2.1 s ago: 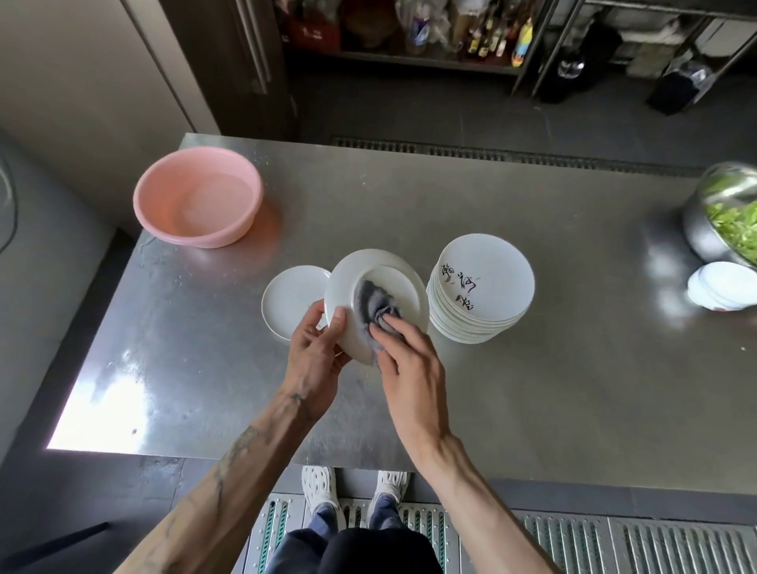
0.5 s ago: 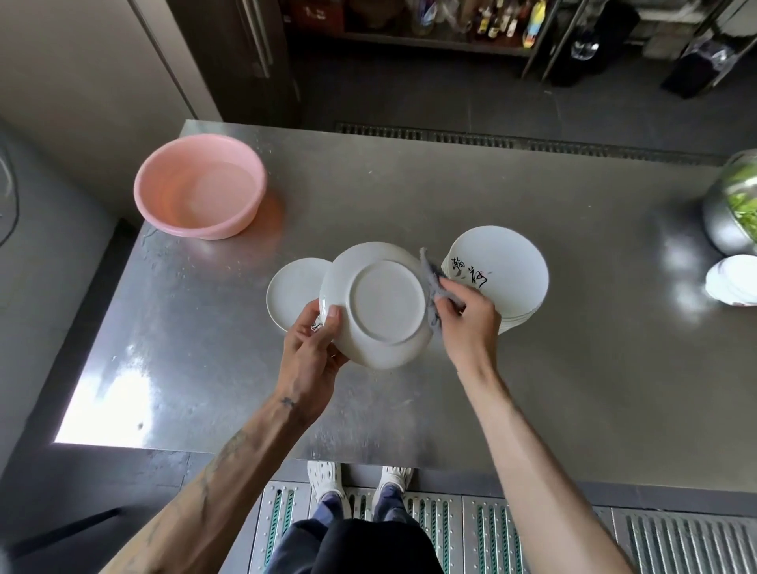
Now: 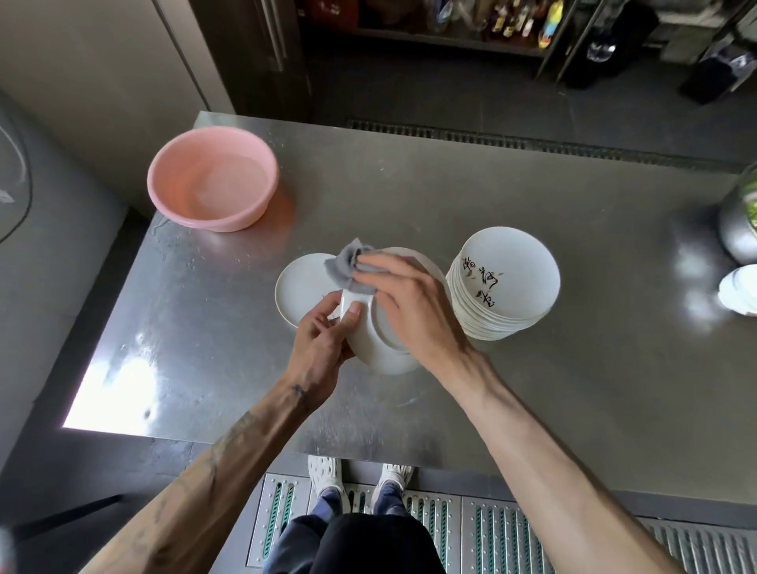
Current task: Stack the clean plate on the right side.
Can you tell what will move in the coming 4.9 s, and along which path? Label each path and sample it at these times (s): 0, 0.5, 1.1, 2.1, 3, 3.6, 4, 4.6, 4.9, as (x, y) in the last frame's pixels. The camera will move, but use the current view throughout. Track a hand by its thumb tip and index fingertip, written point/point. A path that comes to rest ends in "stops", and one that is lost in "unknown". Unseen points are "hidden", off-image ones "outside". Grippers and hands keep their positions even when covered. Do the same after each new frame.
grey cloth: (350, 265) (447, 278) (506, 269) (567, 284) (353, 276) (380, 314) (380, 321) (364, 332) (405, 332)
white plate with calligraphy: (390, 312) (394, 304) (443, 276) (507, 271) stops
white plate with calligraphy: (309, 289) (309, 289) (309, 289) (309, 289) (320, 293) (381, 345) (388, 351) (394, 352) (393, 354)
left hand: (361, 304)/(370, 294) (368, 303)/(376, 295) (428, 302)/(432, 276) (499, 317)/(457, 244) (308, 323)/(281, 279) (374, 373)/(352, 313) (378, 382)/(353, 319) stops
right hand: (385, 289)/(360, 265) (448, 271)/(449, 286) (501, 277)/(502, 275) (565, 295)/(567, 271) (368, 286)/(356, 272) (390, 327)/(386, 311) (387, 332)/(385, 322) (372, 343)/(365, 333) (416, 344)/(413, 330)

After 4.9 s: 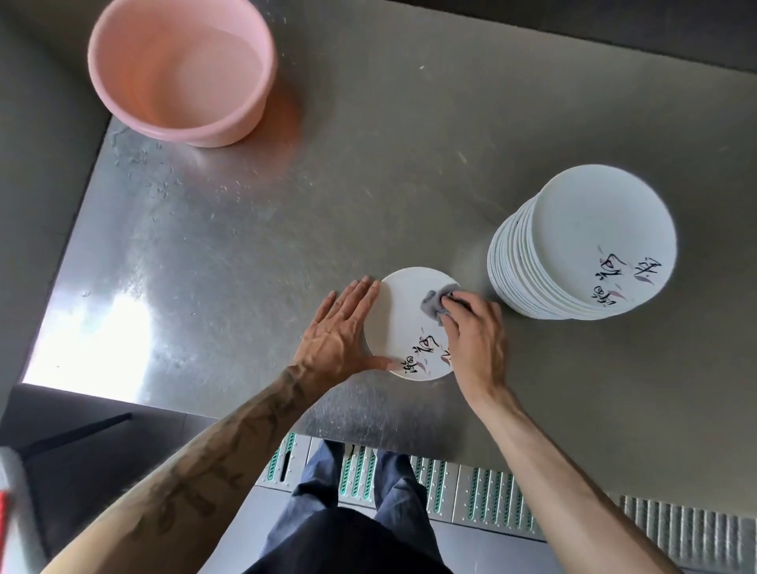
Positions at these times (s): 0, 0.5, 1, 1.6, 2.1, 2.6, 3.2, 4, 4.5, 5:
grey cloth: (438, 303) (379, 340) (404, 352) (410, 328) (419, 331) (397, 357) (406, 345) (419, 298) (421, 368) (451, 335)
white plate with calligraphy: (418, 323) (421, 324) (425, 324) (425, 329) (426, 338) (428, 335) (425, 333) stops
left hand: (400, 367)/(372, 283) (396, 367)/(374, 284) (404, 371)/(379, 283) (403, 376)/(381, 286) (408, 388)/(378, 302) (405, 382)/(386, 313) (403, 374)/(381, 312) (402, 379)/(378, 315) (401, 379)/(384, 314) (404, 383)/(385, 316)
right hand: (451, 319)/(448, 300) (391, 357)/(384, 344) (417, 362)/(408, 349) (423, 340)/(413, 325) (428, 347)/(421, 328) (407, 372)/(401, 356) (418, 361)/(412, 342) (429, 317)/(425, 299) (428, 386)/(426, 369) (461, 356)/(459, 336)

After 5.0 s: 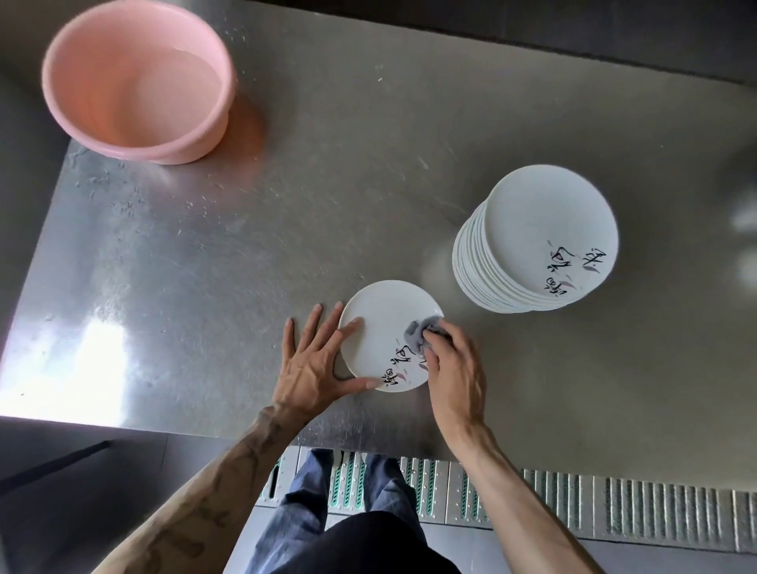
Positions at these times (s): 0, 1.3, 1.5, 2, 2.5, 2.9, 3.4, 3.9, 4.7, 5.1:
grey cloth: (420, 334) (437, 269) (373, 291) (420, 252) (471, 266) (444, 233) (352, 263) (361, 292) (455, 225) (338, 247)
white plate with calligraphy: (392, 336) (412, 340) (419, 343) (414, 348) (396, 308) (404, 297) (402, 288) (372, 256) (381, 284) (373, 284)
left hand: (377, 384)/(356, 320) (383, 343)/(383, 321) (388, 341)/(391, 297) (379, 345)/(389, 302) (349, 323)/(357, 276) (363, 306)/(370, 264) (356, 295)/(367, 253) (326, 272)/(339, 246) (320, 292)/(331, 251) (318, 286)/(334, 250)
right hand: (430, 354)/(427, 335) (446, 285)/(446, 259) (386, 317)/(375, 290) (440, 276)/(432, 246) (477, 289)/(473, 261) (448, 272)/(444, 238) (383, 293)/(372, 259) (370, 330)/(369, 299) (470, 247)/(458, 221) (385, 284)/(362, 250)

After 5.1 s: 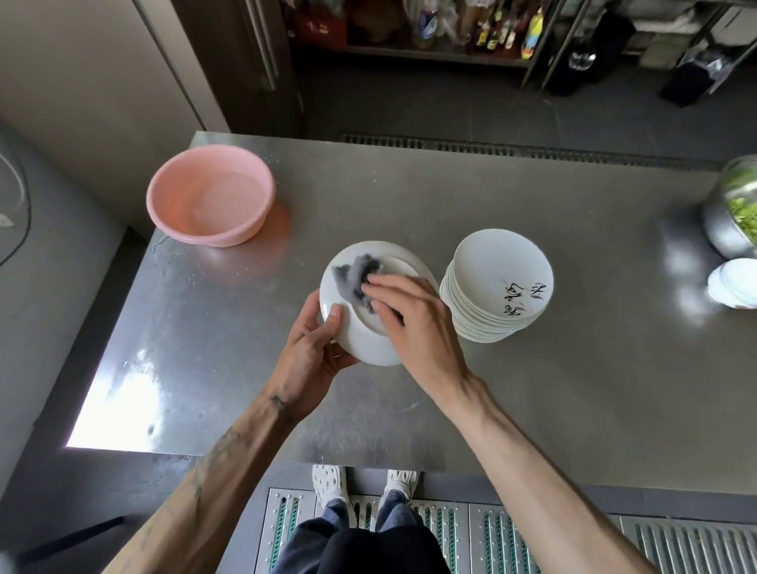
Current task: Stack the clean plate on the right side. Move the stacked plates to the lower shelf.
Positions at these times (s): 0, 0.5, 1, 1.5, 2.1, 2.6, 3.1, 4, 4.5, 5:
grey cloth: (356, 279) (397, 254) (427, 309) (469, 308) (559, 294) (556, 301) (565, 307) (551, 347) (552, 357) (552, 357)
white plate with calligraphy: (378, 303) (386, 304) (381, 297) (422, 285) (509, 265) (510, 273) stops
left hand: (344, 304)/(353, 284) (355, 305)/(361, 284) (352, 303)/(355, 282) (396, 303)/(404, 291) (481, 291)/(480, 266) (479, 310)/(462, 252) (491, 314)/(467, 249) (480, 311)/(456, 264) (468, 310)/(438, 261) (490, 284)/(448, 260)
right hand: (386, 301)/(371, 281) (420, 271)/(409, 250) (431, 322)/(425, 304) (482, 302)/(483, 293) (563, 276)/(577, 267) (558, 290)/(573, 276) (577, 302)/(590, 288) (567, 337)/(566, 322) (587, 320)/(601, 289) (533, 284)/(560, 253)

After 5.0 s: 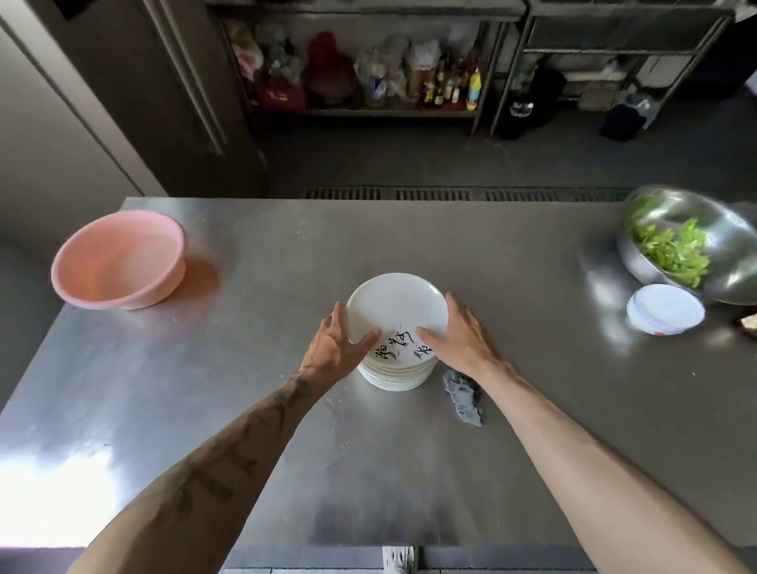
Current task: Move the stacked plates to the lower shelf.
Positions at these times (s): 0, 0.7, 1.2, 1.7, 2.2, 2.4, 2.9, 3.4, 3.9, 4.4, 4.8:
white plate with calligraphy: (397, 320) (398, 318) (401, 320) (401, 322) (402, 322) (402, 323) (414, 321) (466, 332) (617, 541) outside outside
stack of white plates: (397, 325) (398, 324) (401, 324) (401, 327) (401, 327) (402, 327) (413, 325) (465, 339) (614, 553) outside outside
left hand: (378, 331)/(343, 308) (387, 320)/(366, 305) (389, 322)/(367, 303) (390, 327)/(368, 308) (388, 329)/(367, 309) (387, 330)/(366, 310) (396, 328)/(380, 307) (449, 342)/(419, 307) (594, 548)/(533, 472) outside outside
right hand: (419, 328)/(450, 294) (404, 328)/(423, 310) (404, 325)/(429, 308) (406, 329)/(430, 313) (410, 326)/(431, 310) (410, 326)/(432, 314) (427, 322)/(449, 311) (484, 338)/(505, 318) (649, 563)/(682, 519) outside outside

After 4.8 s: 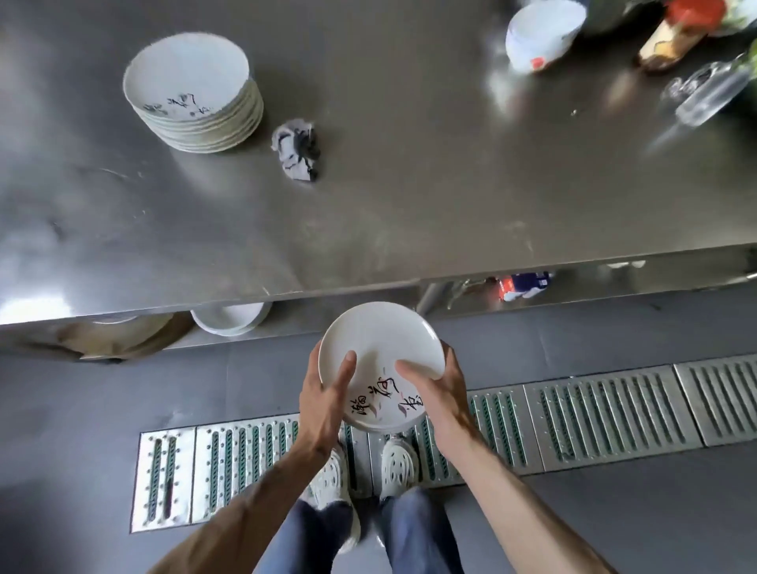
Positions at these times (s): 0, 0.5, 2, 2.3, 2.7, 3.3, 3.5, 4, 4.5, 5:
white plate with calligraphy: (381, 366) (364, 321) (354, 273) (354, 274) (353, 281) (343, 295) (343, 295) hidden hidden hidden
stack of white plates: (381, 368) (364, 323) (355, 277) (355, 277) (355, 283) (345, 297) (345, 297) (345, 297) hidden hidden
left hand: (355, 353)/(337, 333) (347, 315)/(341, 307) (343, 274)/(333, 267) (344, 274)/(331, 267) (348, 288)/(329, 269) (342, 344)/(324, 302) (329, 328)/(305, 275) (88, 43)/outside outside (160, 80)/(154, 56)
right hand: (397, 367)/(423, 340) (373, 322)/(387, 319) (361, 274)/(376, 258) (363, 273)/(375, 261) (360, 285)/(372, 261) (355, 348)/(366, 300) (339, 339)/(352, 274) (145, 26)/outside outside (189, 72)/(203, 37)

